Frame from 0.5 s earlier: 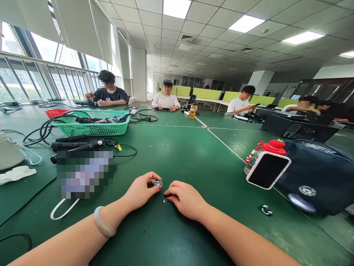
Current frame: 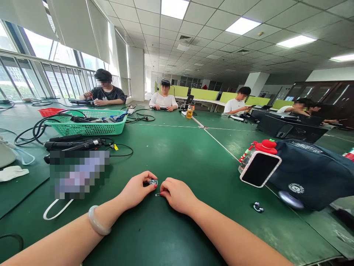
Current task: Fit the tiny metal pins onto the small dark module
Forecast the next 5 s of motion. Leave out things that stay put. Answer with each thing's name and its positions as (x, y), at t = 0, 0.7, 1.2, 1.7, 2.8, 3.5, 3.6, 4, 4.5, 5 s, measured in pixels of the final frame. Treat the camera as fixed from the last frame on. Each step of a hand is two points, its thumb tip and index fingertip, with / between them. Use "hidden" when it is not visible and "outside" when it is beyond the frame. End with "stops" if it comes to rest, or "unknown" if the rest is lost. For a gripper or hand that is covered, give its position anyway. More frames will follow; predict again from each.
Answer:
small dark module: (153, 183) (153, 182) (153, 184) (154, 185) (157, 192) (153, 186) (153, 186) (151, 183) (154, 185) (156, 188)
left hand: (156, 185)/(157, 181) (156, 186)/(155, 181) (156, 189)/(154, 183) (156, 191)/(154, 185) (160, 199)/(158, 192) (156, 192)/(154, 185) (155, 192)/(154, 185) (154, 187)/(152, 182) (157, 191)/(155, 184) (160, 192)/(158, 187)
right hand: (163, 193)/(163, 195) (168, 193)/(164, 190) (164, 193)/(165, 193) (165, 191)/(166, 194) (164, 188)/(161, 191) (172, 184)/(170, 171) (163, 194)/(160, 186) (161, 190)/(152, 184) (165, 186)/(162, 190) (163, 186)/(159, 187)

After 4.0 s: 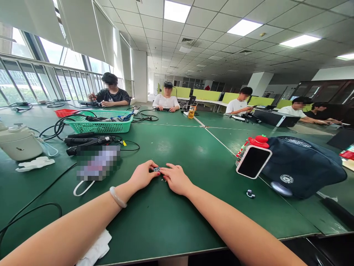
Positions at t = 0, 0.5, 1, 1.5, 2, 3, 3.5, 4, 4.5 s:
left hand: (159, 173)/(158, 169) (162, 175)/(161, 171) (165, 176)/(163, 172) (166, 175)/(164, 172) (167, 176)/(164, 172) (166, 176)/(163, 173) (166, 175)/(164, 172) (165, 175)/(164, 172) (166, 178)/(163, 173)
right hand: (165, 176)/(158, 171) (168, 174)/(167, 176) (168, 171)/(164, 172) (167, 172)/(164, 173) stops

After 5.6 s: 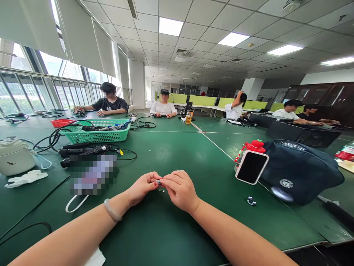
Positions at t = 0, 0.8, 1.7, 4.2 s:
left hand: (160, 183)/(161, 181) (161, 176)/(158, 175) (162, 181)/(161, 177) (162, 186)/(161, 180)
right hand: (166, 184)/(160, 183) (162, 192)/(162, 190) (163, 192)/(166, 192) (97, 258)/outside

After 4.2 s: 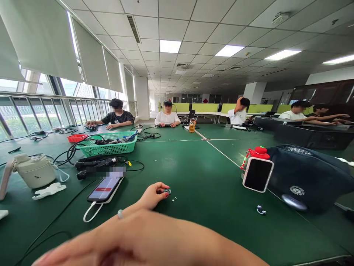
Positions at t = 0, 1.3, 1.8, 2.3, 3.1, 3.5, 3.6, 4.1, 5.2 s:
tiny metal pin: (175, 198) (175, 198) hidden hidden (175, 197) (175, 191) (172, 191) hidden hidden

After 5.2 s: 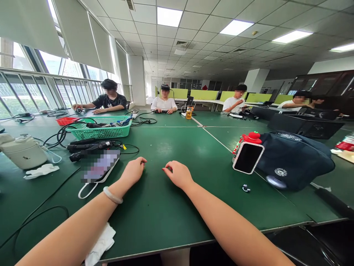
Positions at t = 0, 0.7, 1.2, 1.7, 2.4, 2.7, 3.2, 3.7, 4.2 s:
left hand: (143, 164)/(146, 162) (131, 165)/(133, 165) (151, 163)/(153, 162) (164, 168)/(167, 165) (139, 161)/(142, 162) (149, 164)/(152, 162) (135, 166)/(137, 165) (161, 174)/(167, 170) (159, 168)/(162, 168)
right hand: (164, 168)/(167, 170) (172, 168)/(171, 169) (165, 177)/(165, 171) (164, 178)/(164, 177) (173, 170)/(167, 171) (174, 170)/(169, 171) (173, 171)/(169, 173) (166, 183)/(165, 176) (168, 173)/(167, 175)

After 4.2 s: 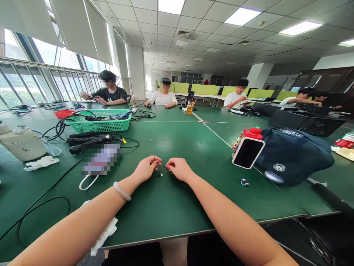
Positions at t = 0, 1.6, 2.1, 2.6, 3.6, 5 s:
left hand: (159, 162)/(162, 162) (163, 166)/(164, 159) (163, 164)/(163, 158) (160, 162)/(161, 158) (161, 166)/(161, 163) (164, 171)/(161, 166)
right hand: (168, 167)/(166, 169) (169, 157)/(168, 155) unknown

